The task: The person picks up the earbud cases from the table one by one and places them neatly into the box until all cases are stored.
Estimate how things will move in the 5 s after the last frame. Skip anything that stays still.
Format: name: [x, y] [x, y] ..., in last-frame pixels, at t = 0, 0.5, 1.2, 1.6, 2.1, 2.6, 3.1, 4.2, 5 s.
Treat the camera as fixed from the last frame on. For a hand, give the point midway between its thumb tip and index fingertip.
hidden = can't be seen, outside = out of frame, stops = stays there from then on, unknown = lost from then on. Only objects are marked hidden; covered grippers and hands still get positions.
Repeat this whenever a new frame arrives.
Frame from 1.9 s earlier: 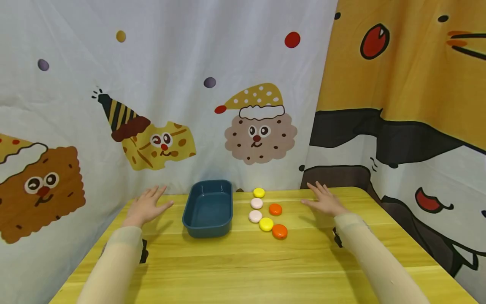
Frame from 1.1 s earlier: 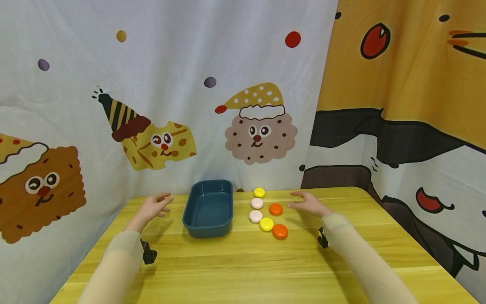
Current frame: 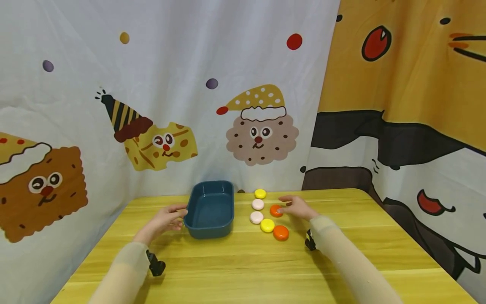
round orange earbud case: [276, 210] [276, 210] [276, 210] [276, 211] [275, 210] [276, 210] [275, 206] [271, 195] [264, 191]
right hand: [280, 205] [277, 208] [276, 211] [276, 211] [275, 212] [276, 212] [274, 207] [269, 197] [263, 193]

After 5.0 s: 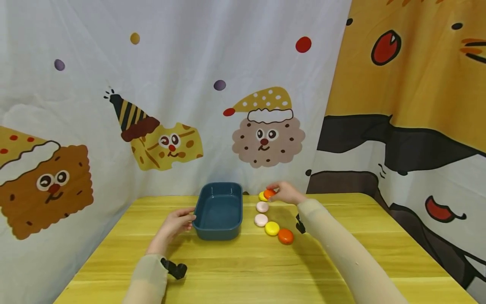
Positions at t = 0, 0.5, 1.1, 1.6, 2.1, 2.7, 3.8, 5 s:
round orange earbud case: [270, 193] [269, 192] [264, 189] [257, 188] [253, 190] [249, 190] [239, 187] [228, 191]
right hand: [268, 195] [268, 194] [263, 190] [257, 190] [253, 192] [248, 191] [239, 189] [227, 193]

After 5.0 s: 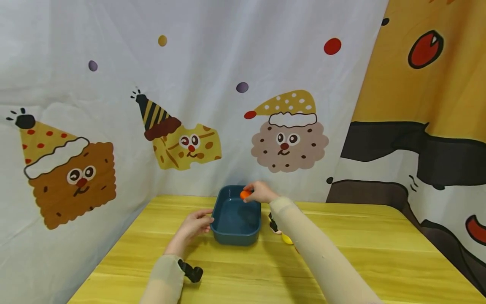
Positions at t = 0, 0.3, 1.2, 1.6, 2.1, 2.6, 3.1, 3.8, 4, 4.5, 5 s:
round orange earbud case: [245, 194] [244, 193] [241, 195] [236, 204] [232, 201] stops
right hand: [244, 196] [243, 195] [240, 197] [239, 195] [240, 194] [240, 192] [256, 191] [283, 213] [288, 222] [301, 237] [302, 247]

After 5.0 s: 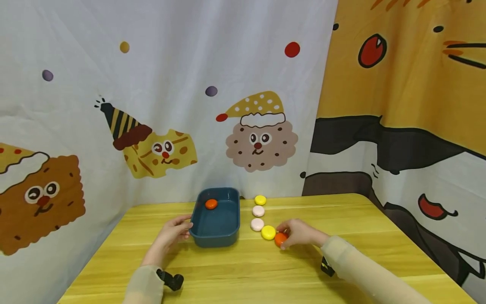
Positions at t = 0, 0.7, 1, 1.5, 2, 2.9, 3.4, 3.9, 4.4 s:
round orange earbud case: [281, 240] [282, 240] [282, 239] [282, 234] [279, 226] [267, 215] [262, 210] [256, 206] [252, 199]
right hand: [280, 241] [282, 243] [282, 242] [282, 237] [278, 229] [265, 218] [260, 212] [255, 209] [251, 201]

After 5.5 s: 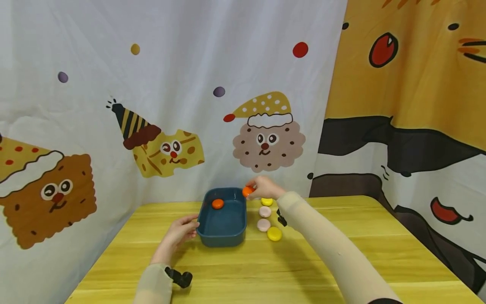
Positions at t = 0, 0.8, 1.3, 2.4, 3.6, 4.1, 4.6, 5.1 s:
round orange earbud case: [248, 192] [245, 191] [242, 191] [236, 194] [229, 193] [228, 203] stops
right hand: [247, 194] [244, 192] [240, 192] [235, 195] [229, 198] [231, 194] [230, 190] [240, 193]

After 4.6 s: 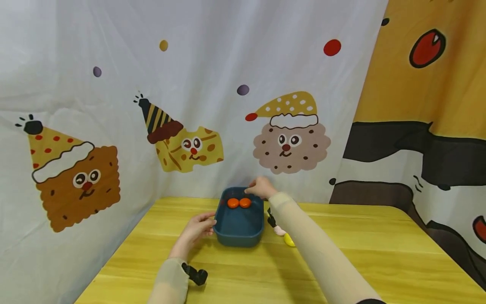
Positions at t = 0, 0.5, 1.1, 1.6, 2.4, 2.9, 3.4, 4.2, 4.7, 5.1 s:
round yellow earbud case: [289, 241] [289, 241] [289, 241] [293, 239] [292, 240] [292, 239] [293, 234] [292, 226] [287, 220] [283, 215]
right hand: [248, 190] [259, 194] [287, 221] [291, 238] [289, 242] [289, 242] [290, 236] [291, 227] [285, 220] [280, 216]

